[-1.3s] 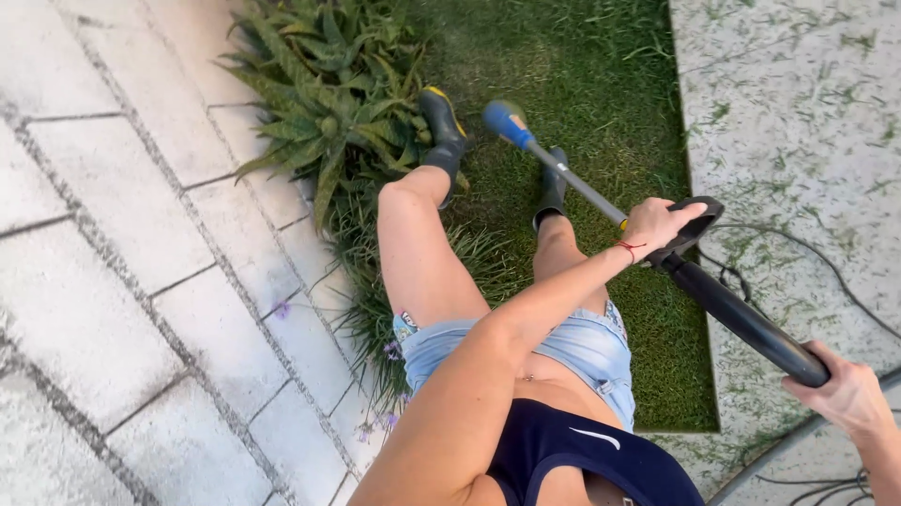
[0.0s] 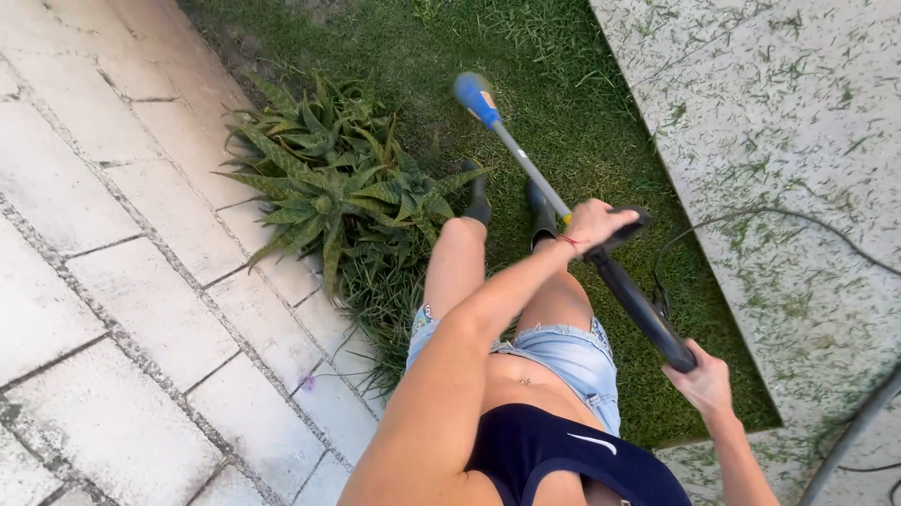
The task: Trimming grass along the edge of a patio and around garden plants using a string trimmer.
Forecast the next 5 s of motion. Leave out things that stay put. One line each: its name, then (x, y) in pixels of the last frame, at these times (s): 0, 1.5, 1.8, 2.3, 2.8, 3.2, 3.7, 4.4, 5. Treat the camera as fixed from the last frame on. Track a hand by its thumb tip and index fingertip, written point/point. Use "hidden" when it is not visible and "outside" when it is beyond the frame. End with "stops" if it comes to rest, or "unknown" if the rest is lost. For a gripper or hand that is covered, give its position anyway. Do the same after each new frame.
blue and black string trimmer: (567, 219) (608, 356) (616, 331) (586, 231) (594, 259) (564, 159) (553, 84) (560, 140) (468, 38)
left hand: (639, 212)/(614, 231) (670, 410)/(642, 400) (677, 378)/(648, 369) (641, 269)/(616, 262) (650, 305)/(628, 296) (632, 191)/(606, 190) (628, 107)/(600, 108) (643, 130)/(602, 144) (534, 23)/(517, 43)
right hand: (667, 366)/(669, 347) (595, 505)/(603, 501) (596, 474)/(602, 472) (575, 381)/(585, 379) (581, 420)/(591, 415) (563, 321)/(576, 317) (577, 263)/(589, 257) (663, 304)/(669, 294) (575, 183)/(588, 172)

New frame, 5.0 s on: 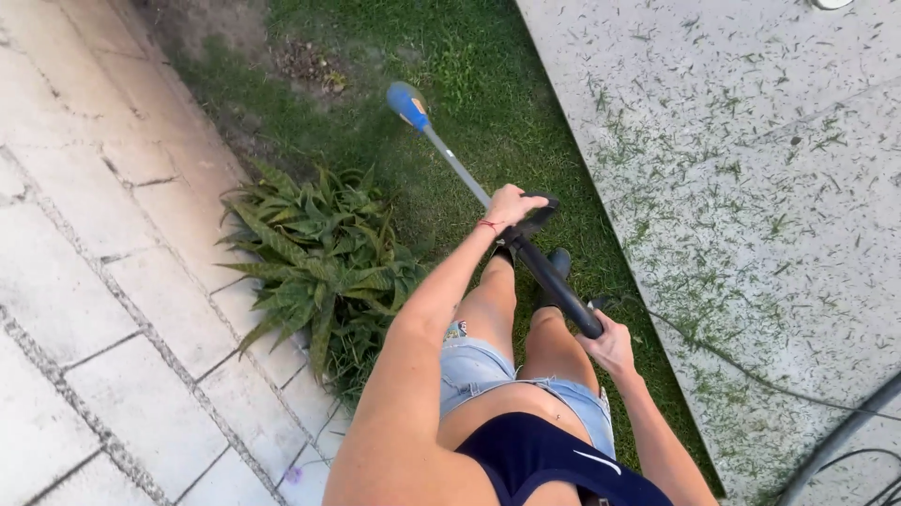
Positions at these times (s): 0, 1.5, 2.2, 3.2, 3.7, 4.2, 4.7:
blue and black string trimmer: (489, 205) (502, 250) (464, 219) (375, 108) (298, 101) (257, 95) (316, 121)
left hand: (546, 203)/(529, 212) (562, 238)/(541, 257) (510, 186)/(481, 207) (390, 40)/(400, 70) (317, 42)/(322, 72) (282, 51)/(282, 75) (349, 81)/(351, 110)
right hand: (576, 339)/(587, 331) (635, 369)/(638, 349) (616, 314)/(621, 295) (548, 94)/(541, 75) (448, 99)/(447, 78) (401, 126)/(397, 97) (495, 179)/(496, 148)

